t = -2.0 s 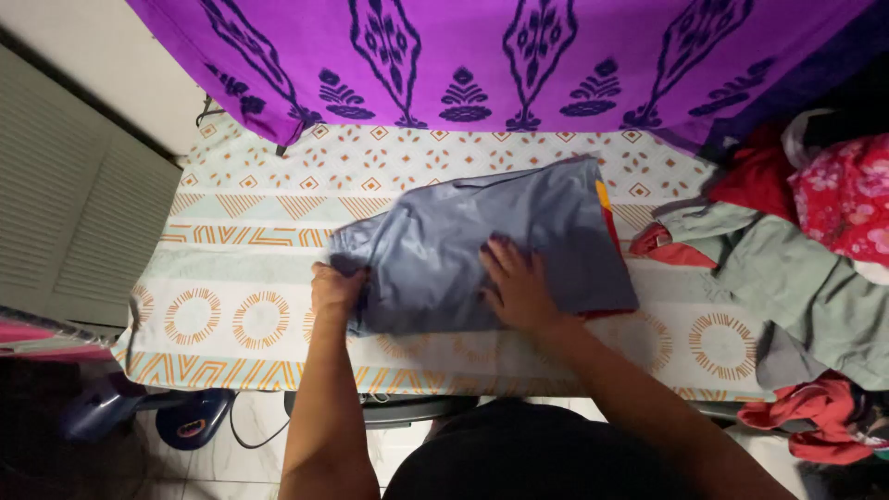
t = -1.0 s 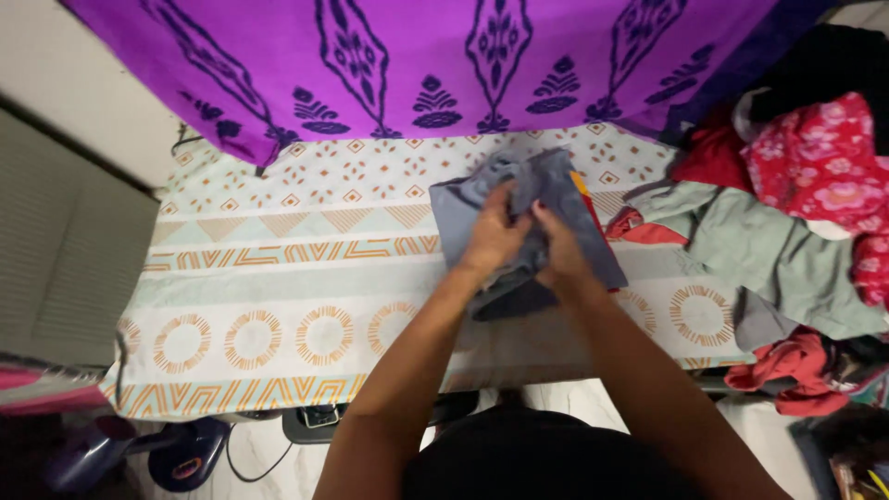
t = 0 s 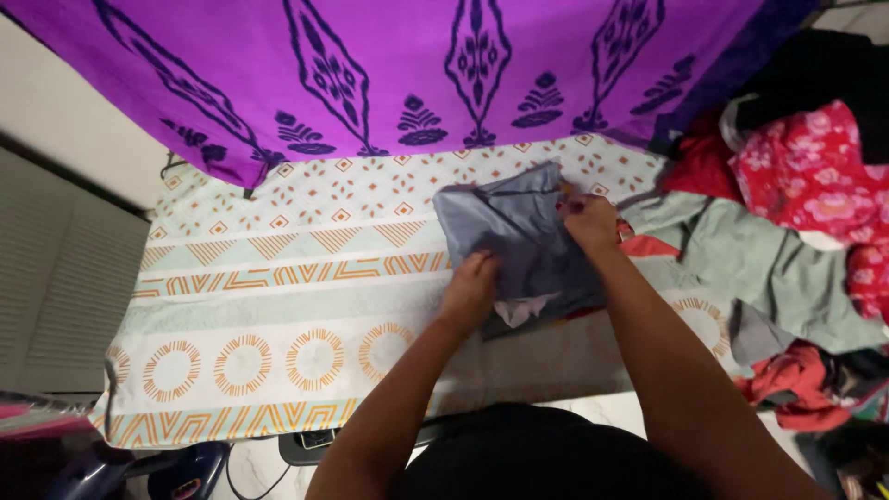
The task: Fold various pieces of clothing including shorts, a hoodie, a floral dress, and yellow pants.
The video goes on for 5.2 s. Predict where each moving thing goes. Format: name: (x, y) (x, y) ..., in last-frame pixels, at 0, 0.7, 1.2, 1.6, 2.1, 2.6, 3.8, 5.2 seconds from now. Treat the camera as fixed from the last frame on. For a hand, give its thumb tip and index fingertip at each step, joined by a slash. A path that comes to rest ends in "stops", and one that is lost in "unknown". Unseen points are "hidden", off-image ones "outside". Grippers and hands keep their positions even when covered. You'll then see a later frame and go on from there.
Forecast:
gray-blue satin shorts: (521, 247) (513, 259) (499, 246) (517, 272) (513, 273) (615, 284) outside outside
left hand: (494, 281)/(498, 269) (498, 278)/(481, 233) (466, 261)/(430, 240) (483, 287)/(463, 297) (475, 268)/(475, 249) (592, 267)/(602, 247) outside outside
right hand: (563, 206)/(569, 198) (521, 248)/(527, 220) (559, 253)/(590, 216) (586, 273)/(638, 254) (553, 286)/(561, 264) (692, 309)/(710, 283) outside outside

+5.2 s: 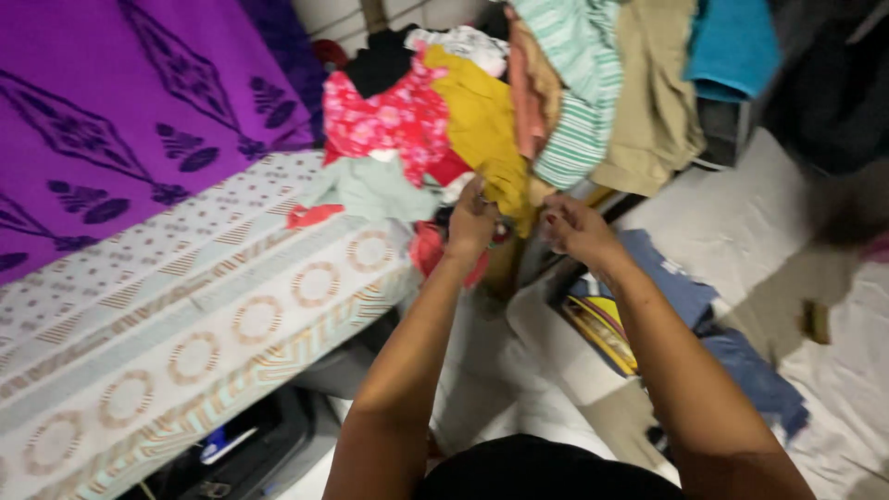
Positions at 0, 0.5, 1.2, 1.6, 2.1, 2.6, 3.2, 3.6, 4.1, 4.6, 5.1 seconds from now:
black pants: (381, 62) (381, 62) (378, 83) (328, 95) (277, 178) (310, 273) (305, 308) (354, 310) (330, 298) (339, 314) (329, 308)
left hand: (495, 207)/(481, 178) (374, 173)/(360, 146) (335, 139)/(332, 126) (290, 121)/(316, 122) (235, 197)/(255, 188) (234, 270)/(221, 263) (309, 299)/(298, 286) (315, 276)/(288, 246) (192, 275)/(182, 274) (212, 301)/(213, 294) (178, 278)/(167, 276)
right hand: (551, 221)/(547, 203) (417, 146)/(416, 134) (387, 90)/(397, 84) (270, 169)/(270, 150) (363, 118)/(344, 132) (283, 179)/(295, 182) (314, 257)/(317, 238) (380, 237)/(387, 220) (393, 234)/(395, 222) (318, 273)/(315, 248) (318, 262)/(317, 241)

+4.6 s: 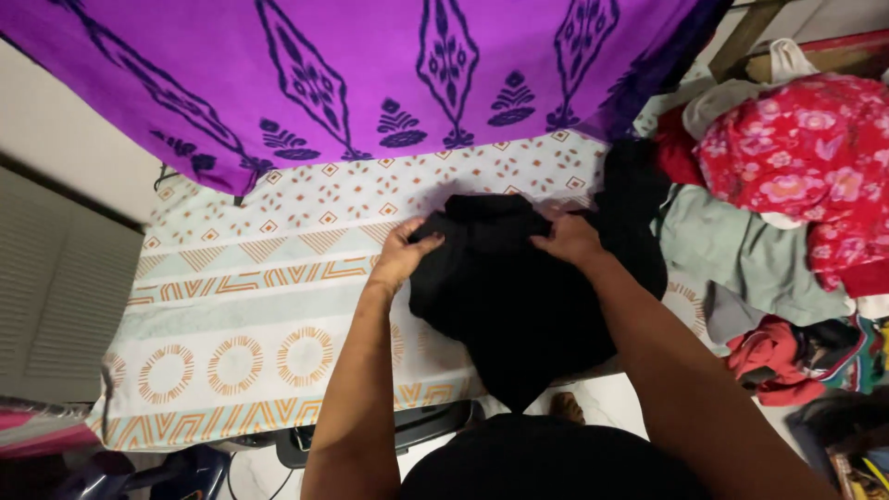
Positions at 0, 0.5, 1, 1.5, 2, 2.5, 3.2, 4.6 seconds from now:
black pants: (528, 292) (524, 285) (503, 258) (502, 279) (482, 213) (441, 233) (426, 237) (422, 238)
left hand: (440, 241)/(439, 232) (426, 209)/(416, 202) (427, 158)/(406, 140) (431, 146)/(413, 125) (375, 113)/(344, 55) (244, 180)/(220, 139) (209, 255)/(222, 250) (257, 263)/(254, 258)
right hand: (534, 245)/(537, 211) (544, 236)/(547, 209) (509, 139)/(526, 121) (469, 218)/(462, 156) (466, 266)/(503, 214) (558, 270)/(594, 239) (627, 232)/(623, 219) (480, 267)/(478, 258)

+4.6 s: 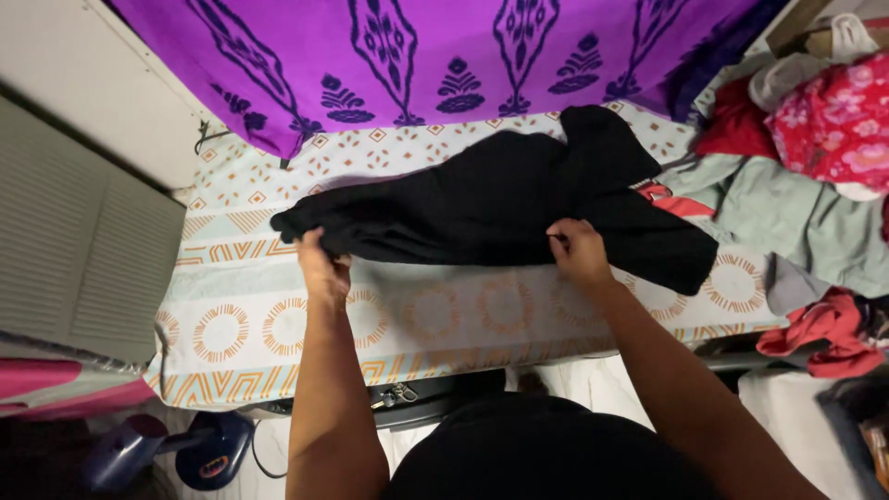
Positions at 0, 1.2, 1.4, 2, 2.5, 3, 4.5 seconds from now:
black pants: (493, 206) (471, 204) (480, 204) (475, 208) (489, 203) stops
left hand: (319, 227)/(312, 223) (389, 223)/(389, 223) (365, 211)/(367, 201) (351, 214)/(362, 211) (373, 213)/(370, 226) (337, 200)/(347, 207) (386, 218)/(385, 221)
right hand: (553, 237)/(553, 228) (594, 142)/(595, 144) (647, 136)/(652, 137) (625, 147)/(626, 145) (631, 264)/(649, 261) (715, 143)/(737, 153) (699, 153)/(699, 165)

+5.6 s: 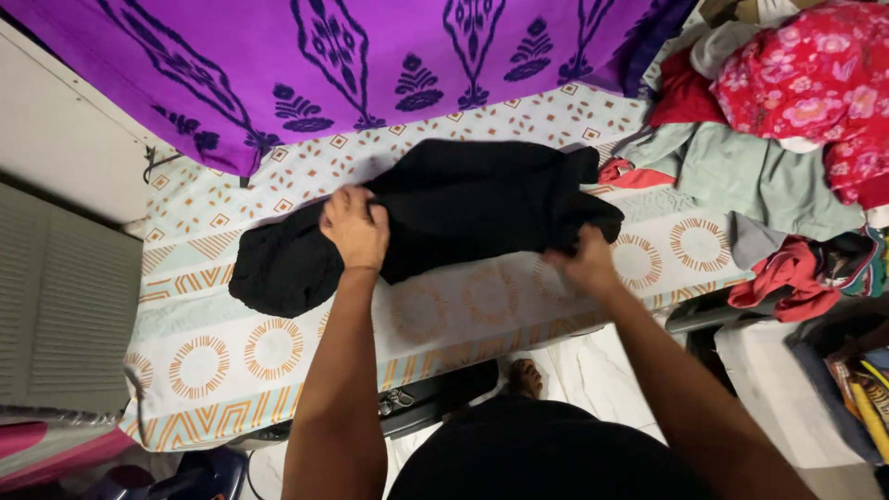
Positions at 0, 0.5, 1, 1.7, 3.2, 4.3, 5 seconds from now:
black pants: (444, 211) (439, 209) (425, 222) (436, 247) (431, 258) (438, 255) (442, 259)
left hand: (379, 208)/(372, 195) (396, 267)/(392, 240) (360, 233)/(351, 221) (348, 221)/(343, 198) (303, 247)/(270, 208) (347, 309)/(314, 263) (391, 280)/(391, 285)
right hand: (548, 256)/(571, 231) (556, 232)/(569, 219) (558, 176)/(560, 165) (587, 263)/(590, 264) (557, 118)/(549, 109) (579, 315)/(585, 290) (616, 266)/(619, 262)

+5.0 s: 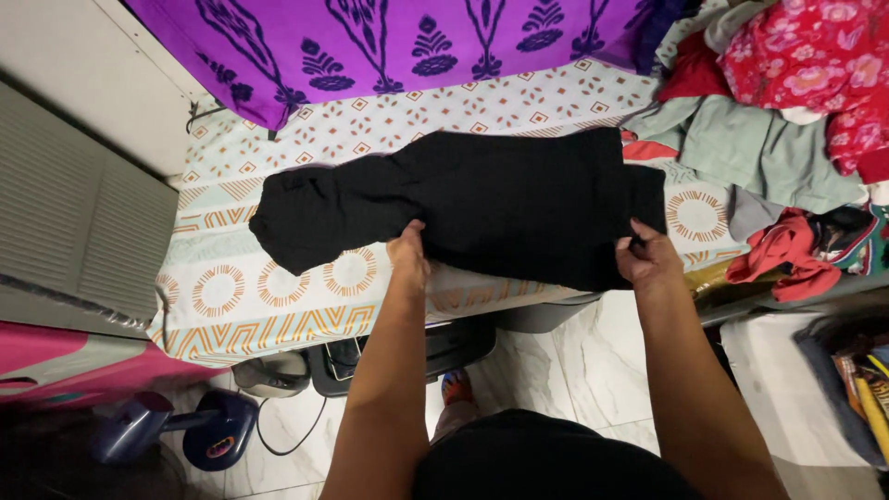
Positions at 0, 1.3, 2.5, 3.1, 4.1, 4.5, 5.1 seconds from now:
black pants: (465, 206) (432, 211) (408, 209) (423, 211) (524, 180) (475, 232) (457, 225)
left hand: (417, 221)/(415, 230) (389, 234)/(357, 230) (462, 196)/(459, 188) (539, 225)/(551, 195) (599, 270)/(578, 193) (381, 195)/(429, 190) (372, 234)/(372, 217)
right hand: (633, 220)/(638, 218) (556, 193)/(561, 166) (540, 170)/(555, 131) (545, 171)/(551, 141) (699, 28)/(681, 31) (450, 138)/(457, 94) (540, 188)/(536, 174)

